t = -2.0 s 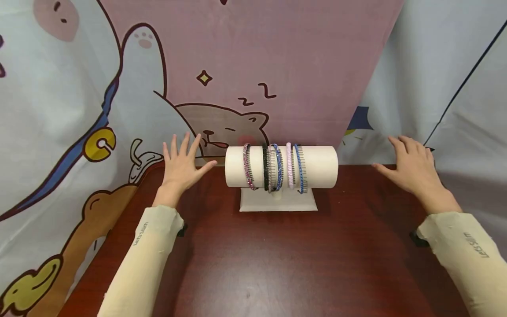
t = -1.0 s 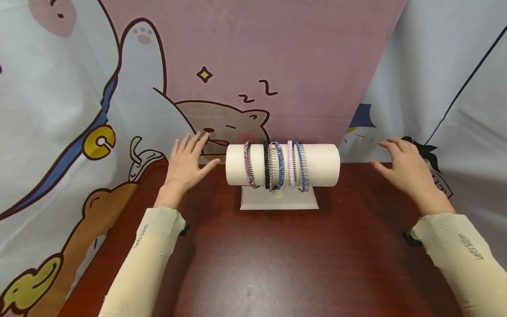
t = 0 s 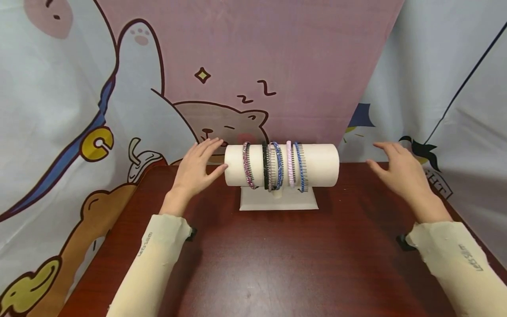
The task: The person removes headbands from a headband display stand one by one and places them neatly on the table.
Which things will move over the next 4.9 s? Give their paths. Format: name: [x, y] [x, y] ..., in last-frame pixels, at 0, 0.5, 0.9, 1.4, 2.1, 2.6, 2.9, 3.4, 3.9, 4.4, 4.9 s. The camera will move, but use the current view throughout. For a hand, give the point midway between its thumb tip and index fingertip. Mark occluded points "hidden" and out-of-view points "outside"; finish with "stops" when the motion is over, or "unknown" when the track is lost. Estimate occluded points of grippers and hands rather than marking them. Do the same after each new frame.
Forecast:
light blue headband: [301, 164] [301, 164] [301, 164] [301, 164] [301, 164] [301, 164] [301, 164] [301, 164] [301, 164] [305, 163] [311, 161]
right hand: [377, 153] [371, 155] [365, 155] [353, 157] [338, 166] [329, 174] [324, 178] [315, 181] [311, 183] [315, 180] [325, 177]

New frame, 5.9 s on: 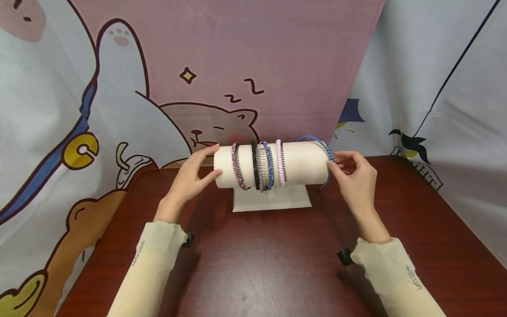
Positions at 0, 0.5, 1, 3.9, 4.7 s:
light blue headband: [326, 148] [336, 135] [351, 132] [364, 150] [364, 150]
right hand: [338, 157] [354, 146] [376, 142] [414, 171] [408, 164]

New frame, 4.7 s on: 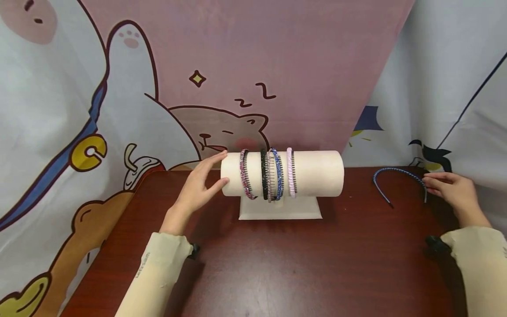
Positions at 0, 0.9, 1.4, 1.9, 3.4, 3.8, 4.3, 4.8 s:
right hand: [431, 178] [417, 166] [400, 163] [388, 162] [355, 178] [342, 183] [309, 188] [301, 188]

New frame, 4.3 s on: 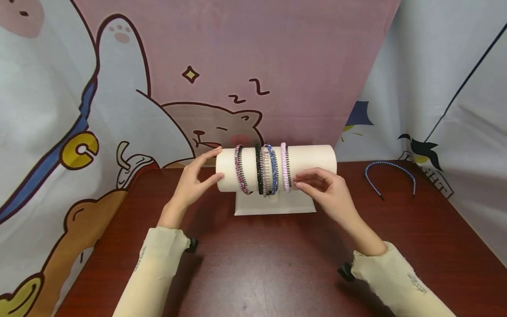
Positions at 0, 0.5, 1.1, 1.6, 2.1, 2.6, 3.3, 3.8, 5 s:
pale pink headband: [285, 166] [285, 166] [290, 165] [287, 165] [288, 164] [299, 162] [308, 159] [320, 156] [339, 150]
right hand: [303, 182] [295, 182] [294, 201] [291, 192] [291, 191] [305, 176] [313, 166] [329, 161] [350, 154]

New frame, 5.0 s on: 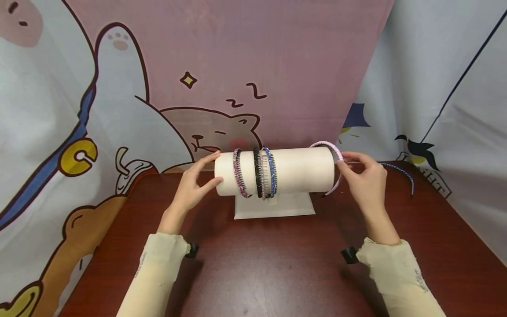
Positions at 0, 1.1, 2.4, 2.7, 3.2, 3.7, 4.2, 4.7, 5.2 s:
pale pink headband: [337, 151] [355, 144] [353, 160] [353, 163] [351, 169] [352, 169] [348, 173] stops
right hand: [347, 156] [370, 153] [376, 167] [375, 171] [372, 175] [376, 176] [379, 175] [380, 173] [380, 168]

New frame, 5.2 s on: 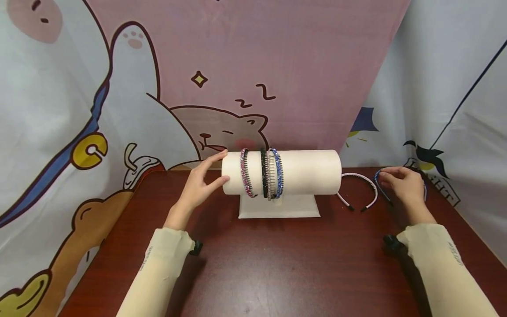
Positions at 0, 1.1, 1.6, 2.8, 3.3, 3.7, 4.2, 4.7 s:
dark blue beaded headband: [280, 173] [280, 173] [280, 173] [280, 173] [280, 173] [280, 172] [281, 170] [291, 166]
right hand: [387, 173] [372, 156] [348, 160] [290, 178] [287, 182] [288, 185] [289, 184] [300, 181]

